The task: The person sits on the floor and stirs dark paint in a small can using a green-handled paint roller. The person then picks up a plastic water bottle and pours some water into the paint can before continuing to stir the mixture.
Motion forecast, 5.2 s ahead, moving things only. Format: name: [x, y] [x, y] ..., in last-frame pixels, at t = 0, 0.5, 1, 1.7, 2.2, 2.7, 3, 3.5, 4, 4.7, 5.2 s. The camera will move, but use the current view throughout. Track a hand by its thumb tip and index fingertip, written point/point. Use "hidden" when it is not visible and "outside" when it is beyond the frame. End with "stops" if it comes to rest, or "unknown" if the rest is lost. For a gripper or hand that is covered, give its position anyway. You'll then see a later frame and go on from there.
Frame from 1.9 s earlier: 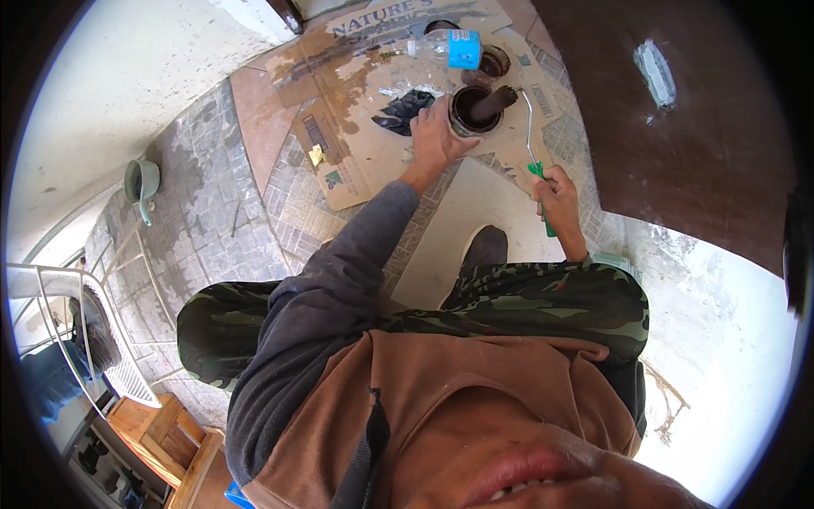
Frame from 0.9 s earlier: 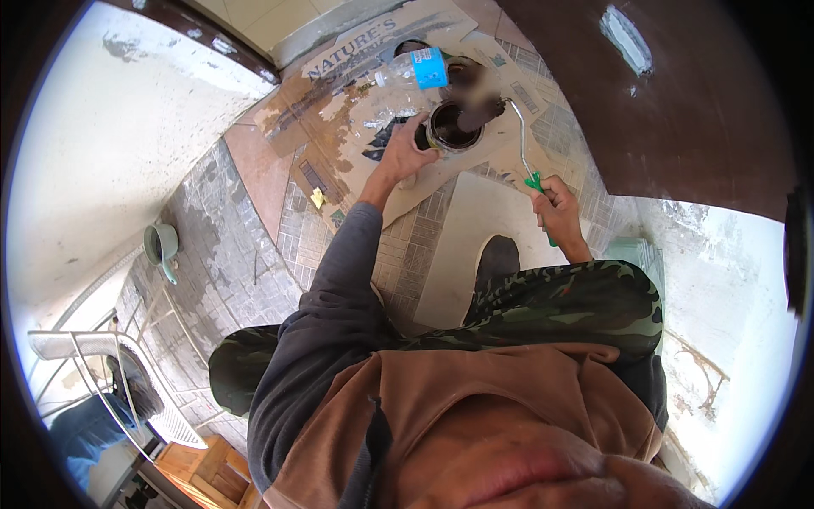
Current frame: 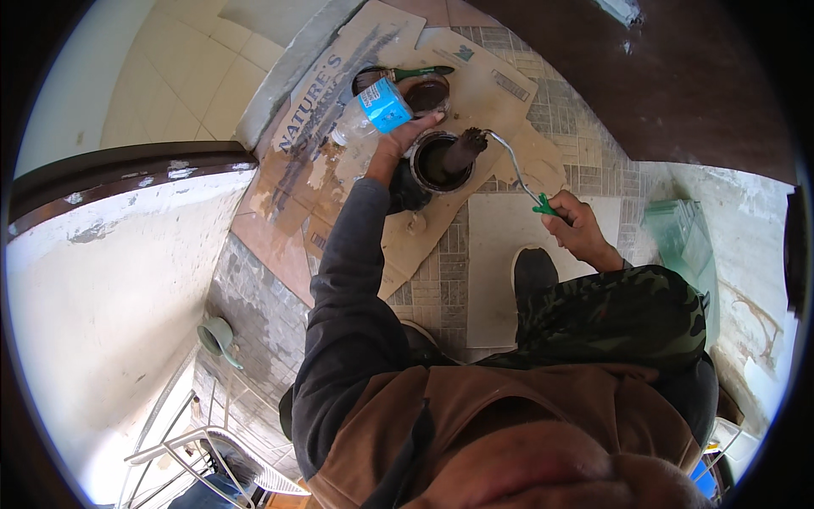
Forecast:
clear plastic bottle with blue label: [383, 107] [338, 122] [333, 177] [348, 167] [354, 170] [363, 168] [387, 169] [383, 166] [388, 161] [398, 158] [401, 155]
left hand: [443, 118]/[426, 91] [404, 127]/[379, 94] [391, 181]/[372, 155] [389, 187]/[374, 163] [392, 186]/[376, 162] [393, 185]/[375, 155] [391, 185]/[378, 157] [386, 184]/[376, 160] [383, 185]/[378, 160] stops
right hand: [544, 219]/[548, 216] [539, 215]/[543, 211] [535, 208]/[538, 207] stops

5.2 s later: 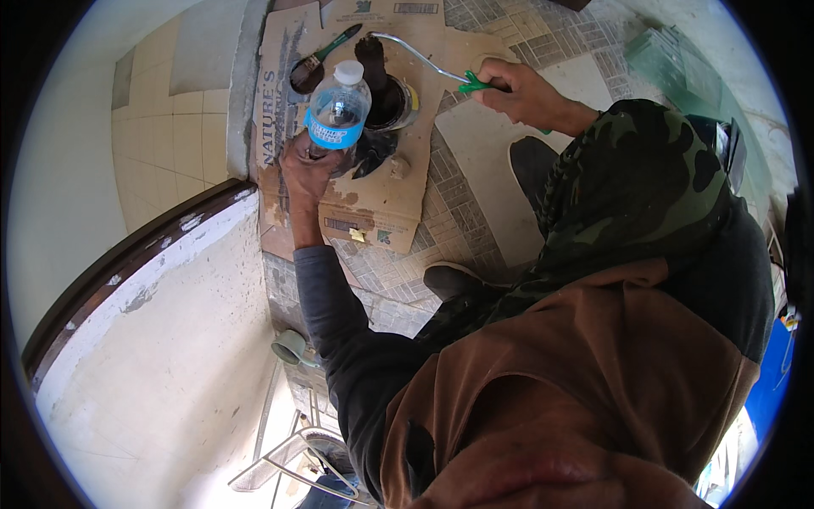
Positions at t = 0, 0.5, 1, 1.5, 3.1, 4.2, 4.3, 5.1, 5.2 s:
clear plastic bottle with blue label: [336, 117] [338, 117] [339, 115] [337, 122] [331, 170] [306, 186] [306, 184] [324, 180] [323, 178]
left hand: [342, 152]/[330, 134] [340, 152]/[328, 133] [342, 151]/[330, 134] [343, 149]/[326, 132] [367, 175]/[342, 160] [342, 181]/[324, 171] [342, 180]/[325, 168] [363, 167]/[331, 166] [362, 166]/[332, 165]

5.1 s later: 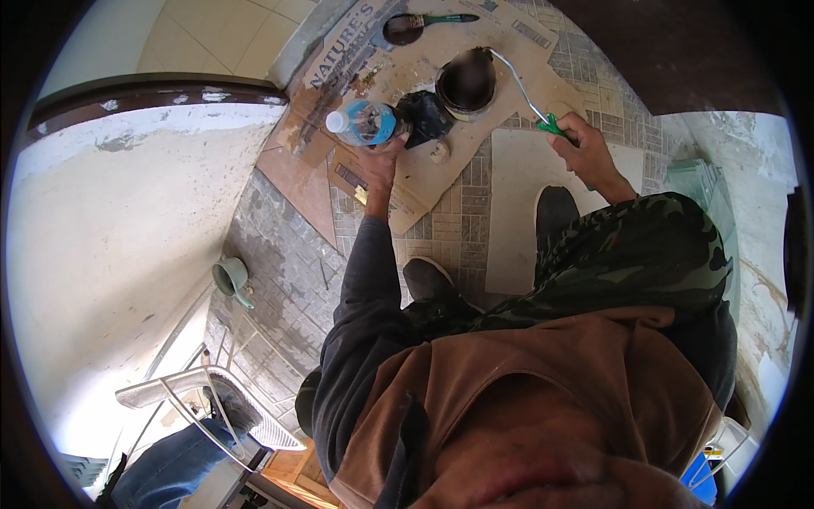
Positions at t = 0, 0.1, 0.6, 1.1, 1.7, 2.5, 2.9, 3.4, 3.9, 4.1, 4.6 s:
green-handled paint roller: [528, 99] [528, 99] [532, 95] [534, 101] [527, 106] [493, 118] [509, 95] [491, 111] [445, 120] [456, 125] [488, 125]
clear plastic bottle with blue label: [371, 125] [373, 122] [344, 93] [370, 70] stops
left hand: [405, 136]/[376, 119] [406, 134]/[378, 118] [376, 108]/[357, 89] [394, 90]/[379, 69] [495, 156]/[494, 151] [481, 152]/[464, 138] [515, 154]/[514, 145] [559, 185]/[519, 127] [488, 200]/[459, 149] [472, 203]/[454, 159] [525, 185]/[502, 155]
right hand: [550, 136]/[554, 133] [551, 137]/[554, 133] [554, 134]/[560, 132] [557, 138]/[561, 134] [552, 148]/[557, 142] [513, 144]/[523, 139] [532, 133]/[536, 128] [520, 150]/[512, 135] [481, 16]/[475, 9] [459, 5]/outside [500, 176]/[505, 170]

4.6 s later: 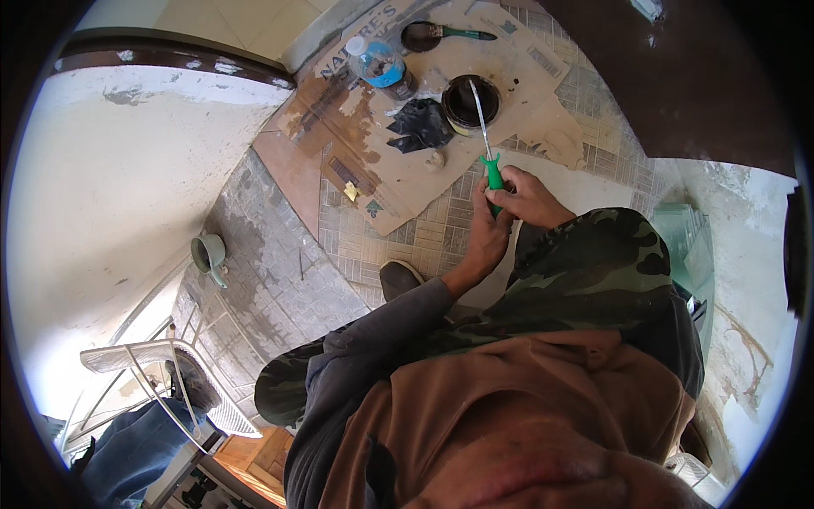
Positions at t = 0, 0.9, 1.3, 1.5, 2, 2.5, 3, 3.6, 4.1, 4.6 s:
green-handled paint roller: [487, 143] [500, 120] [505, 116] [510, 115] [511, 109] [523, 110] [517, 118] [506, 121] [515, 115] [514, 117]
left hand: [513, 205]/[495, 173] [405, 339]/[399, 282] [395, 346]/[387, 283] [395, 357]/[387, 296] [400, 357]/[391, 295] [406, 356]/[404, 332] [400, 351]/[402, 303] [401, 353]/[396, 289] stops
right hand: [490, 193]/[496, 188] [540, 144]/[534, 138] [536, 143]/[535, 135] [545, 145]/[544, 136] [551, 135]/[546, 126] [557, 137]/[552, 128] [554, 145]/[547, 139] [538, 151]/[535, 151] [548, 143]/[542, 128] [540, 135]/[536, 125]

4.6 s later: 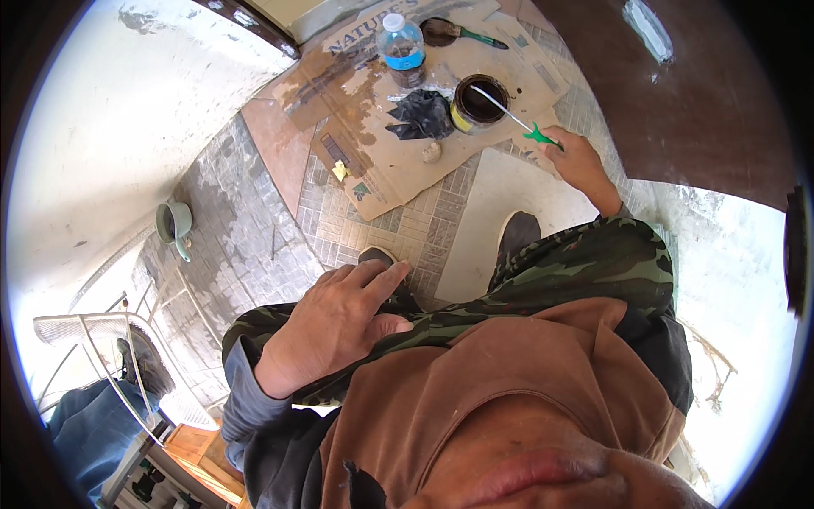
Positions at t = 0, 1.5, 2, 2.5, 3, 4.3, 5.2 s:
green-handled paint roller: [519, 121] [533, 116] [524, 101] [520, 98] [515, 106] [521, 127] [518, 124]
right hand: [541, 141]/[537, 132] [563, 143]/[560, 128] [562, 107]/[549, 93] [557, 103]/[549, 94] [548, 113]/[543, 110] [546, 150]/[543, 138] [542, 145]/[538, 137]

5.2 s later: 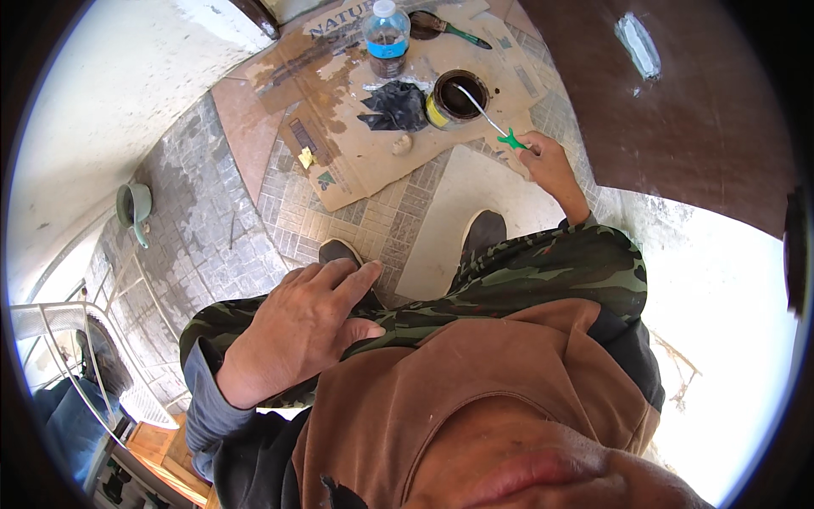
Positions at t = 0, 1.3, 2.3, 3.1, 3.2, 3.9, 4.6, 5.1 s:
right hand: [516, 146]/[513, 138] [509, 163]/[508, 157] [502, 167]/[503, 161] [502, 168]/[504, 160] [502, 167]/[504, 159] [504, 164]/[506, 157] [518, 156]/[519, 149] [513, 157]/[513, 152]

